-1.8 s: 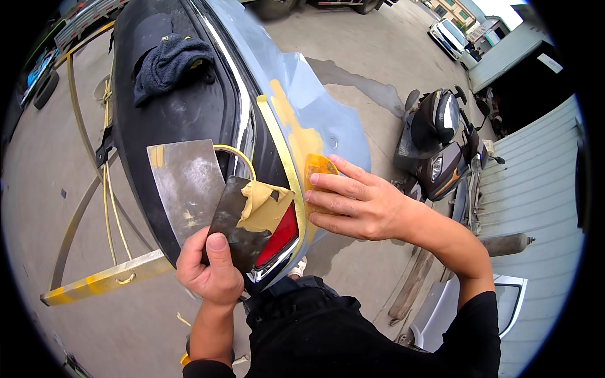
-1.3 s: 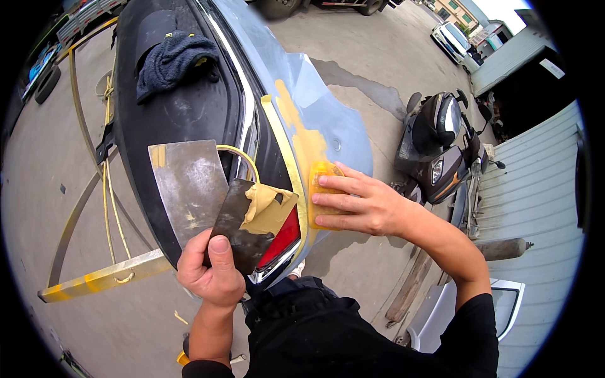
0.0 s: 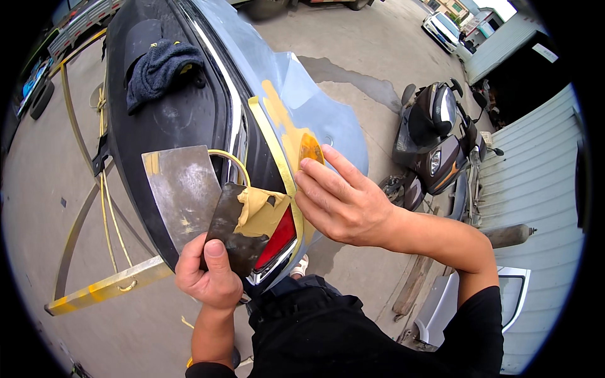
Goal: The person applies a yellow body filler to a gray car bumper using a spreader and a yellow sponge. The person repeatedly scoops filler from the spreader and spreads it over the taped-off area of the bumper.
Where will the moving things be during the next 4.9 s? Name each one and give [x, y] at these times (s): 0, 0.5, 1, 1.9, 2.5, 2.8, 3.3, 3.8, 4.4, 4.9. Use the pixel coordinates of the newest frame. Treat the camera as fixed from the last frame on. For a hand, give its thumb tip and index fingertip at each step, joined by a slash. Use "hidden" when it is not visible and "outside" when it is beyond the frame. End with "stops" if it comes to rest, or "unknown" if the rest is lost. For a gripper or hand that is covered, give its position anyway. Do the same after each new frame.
yellow plastic spreader: [310, 156] [324, 198] [332, 186] [328, 204] [328, 148] [322, 170] [336, 203] [335, 176] [324, 235] [317, 188]
right hand: [319, 203]/[312, 193] [325, 238]/[318, 226] [330, 219]/[319, 209] [327, 237]/[318, 224] [322, 196]/[318, 184] [316, 208]/[310, 188] [326, 238]/[317, 222] [339, 203]/[318, 193] [335, 251]/[315, 247] [337, 217]/[321, 217]

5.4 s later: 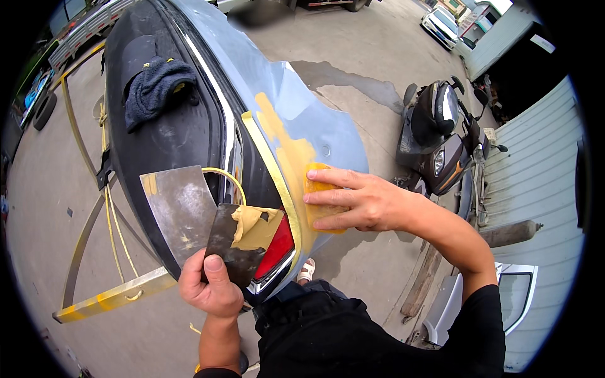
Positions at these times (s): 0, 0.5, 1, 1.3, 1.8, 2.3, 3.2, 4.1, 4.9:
yellow plastic spreader: [321, 195] [328, 194] [322, 194] [316, 194] [365, 225] [352, 286] [328, 322] [345, 291] [289, 296]
dark metal plate with yellow filler: [242, 243] [243, 242] [243, 243] [243, 242] [296, 264] [313, 297] [297, 312] [312, 284] [242, 290]
wide steel scraper blade: [180, 211] [180, 210] [179, 210] [181, 210] [247, 219] [268, 272] [392, 206] [356, 229] [319, 196]
left hand: [211, 259]/[215, 247] [211, 259]/[215, 247] [210, 259]/[215, 248] [212, 258]/[216, 247] [271, 268]/[264, 262] [286, 318]/[295, 298] [274, 330]/[279, 320] [292, 306]/[290, 296] [223, 315]/[230, 301]
right hand: [342, 219]/[323, 221] [328, 228]/[318, 216] [335, 239]/[322, 232] [339, 227]/[320, 226] [372, 235]/[351, 211] [357, 290]/[345, 278] [402, 198]/[390, 184] [364, 256]/[350, 261] [337, 231]/[319, 229]

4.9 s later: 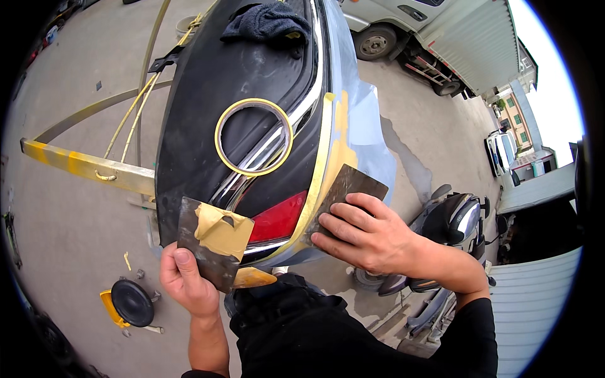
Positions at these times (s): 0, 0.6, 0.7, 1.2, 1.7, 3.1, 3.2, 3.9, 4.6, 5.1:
wide steel scraper blade: [344, 203] [344, 202] [343, 202] [342, 204] [345, 192] [351, 185] [351, 185] [347, 191] [347, 185] [348, 179]
right hand: [339, 246]/[326, 232] [337, 245]/[324, 233] [337, 246]/[324, 233] [335, 247]/[321, 236] [343, 234]/[326, 225] [354, 222]/[332, 215] [355, 222]/[333, 216] [342, 234]/[330, 223] [348, 226]/[327, 215] [349, 217]/[336, 207]

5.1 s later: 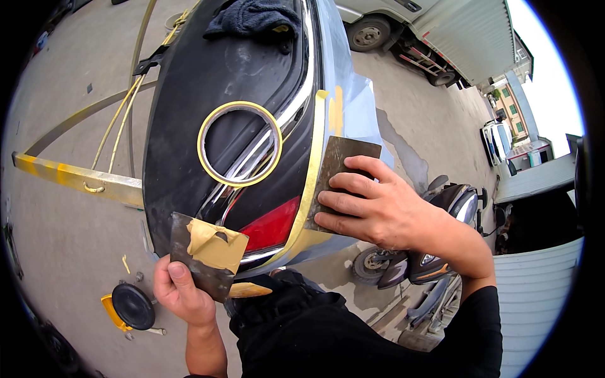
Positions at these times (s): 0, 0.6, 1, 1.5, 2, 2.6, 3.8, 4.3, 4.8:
yellow plastic spreader: [248, 290] [247, 291] [247, 290] [247, 289] [248, 290] [256, 298] outside outside [208, 355]
dark metal plate with yellow filler: [207, 256] [206, 256] [205, 256] [207, 253] [208, 254] [218, 263] [252, 363] [206, 363] [136, 281]
wide steel scraper blade: [344, 183] [348, 179] [346, 172] [349, 204] [352, 194] [383, 187] [320, 353] [205, 330] [118, 226]
left hand: [172, 265]/[185, 256] [171, 266]/[186, 256] [172, 266]/[184, 255] [173, 265]/[185, 256] [172, 266]/[184, 257] [183, 275]/[192, 264] [234, 361]/[240, 358] [184, 367]/[186, 354] [102, 276]/[118, 270]
right hand: [345, 224]/[331, 214] [354, 220]/[331, 212] [353, 214]/[331, 204] [340, 253]/[334, 236] [341, 243]/[334, 223] [403, 197]/[396, 182] [337, 351]/[330, 344] [249, 371]/[217, 347] [195, 358]/[204, 347]

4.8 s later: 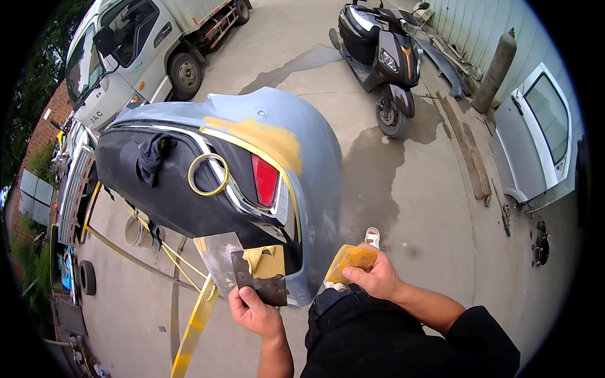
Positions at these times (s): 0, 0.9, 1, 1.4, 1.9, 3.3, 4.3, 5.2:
yellow plastic spreader: [350, 262] [330, 242] [335, 210] [305, 183] [308, 188] [306, 180] [301, 172] [300, 179]
dark metal plate with yellow filler: [260, 273] [273, 247] [253, 233] [260, 220] [259, 220] [262, 219] [257, 219] [254, 218]
wide steel scraper blade: [220, 259] [235, 228] [216, 217] [230, 202] [229, 203] [233, 202] [227, 202] [225, 200]
left hand: [243, 290]/[252, 286] [254, 256]/[260, 256] [233, 242]/[242, 244] [243, 225]/[249, 229] [243, 226]/[248, 230] [246, 226]/[251, 227] [240, 226]/[246, 230] [237, 225]/[245, 230]
right hand: [346, 272]/[343, 262] [339, 243]/[330, 233] [334, 217]/[328, 206] [309, 185]/[303, 179] [316, 193]/[304, 187] [317, 185]/[303, 178] [305, 173]/[298, 170] [306, 180]/[297, 179]

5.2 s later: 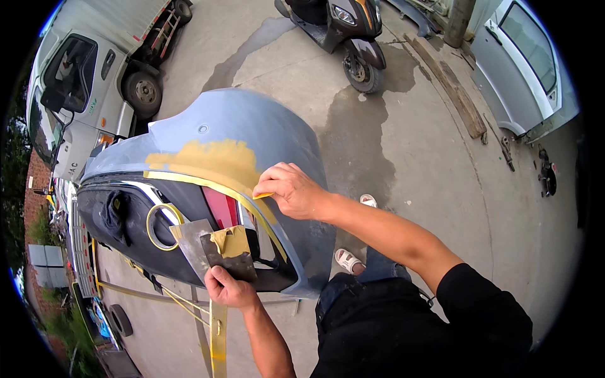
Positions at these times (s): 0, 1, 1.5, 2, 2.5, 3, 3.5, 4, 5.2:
yellow plastic spreader: [264, 195] [282, 206] [277, 201] [289, 207] [294, 245] [288, 238] [289, 233] [285, 226] [286, 225]
right hand: [272, 193]/[260, 195] [282, 208]/[272, 203] [280, 204]/[268, 200] [293, 211]/[283, 207] [300, 246]/[288, 242] [298, 242]/[284, 235] [298, 235]/[283, 231] [294, 229]/[280, 225] [291, 227]/[284, 222]

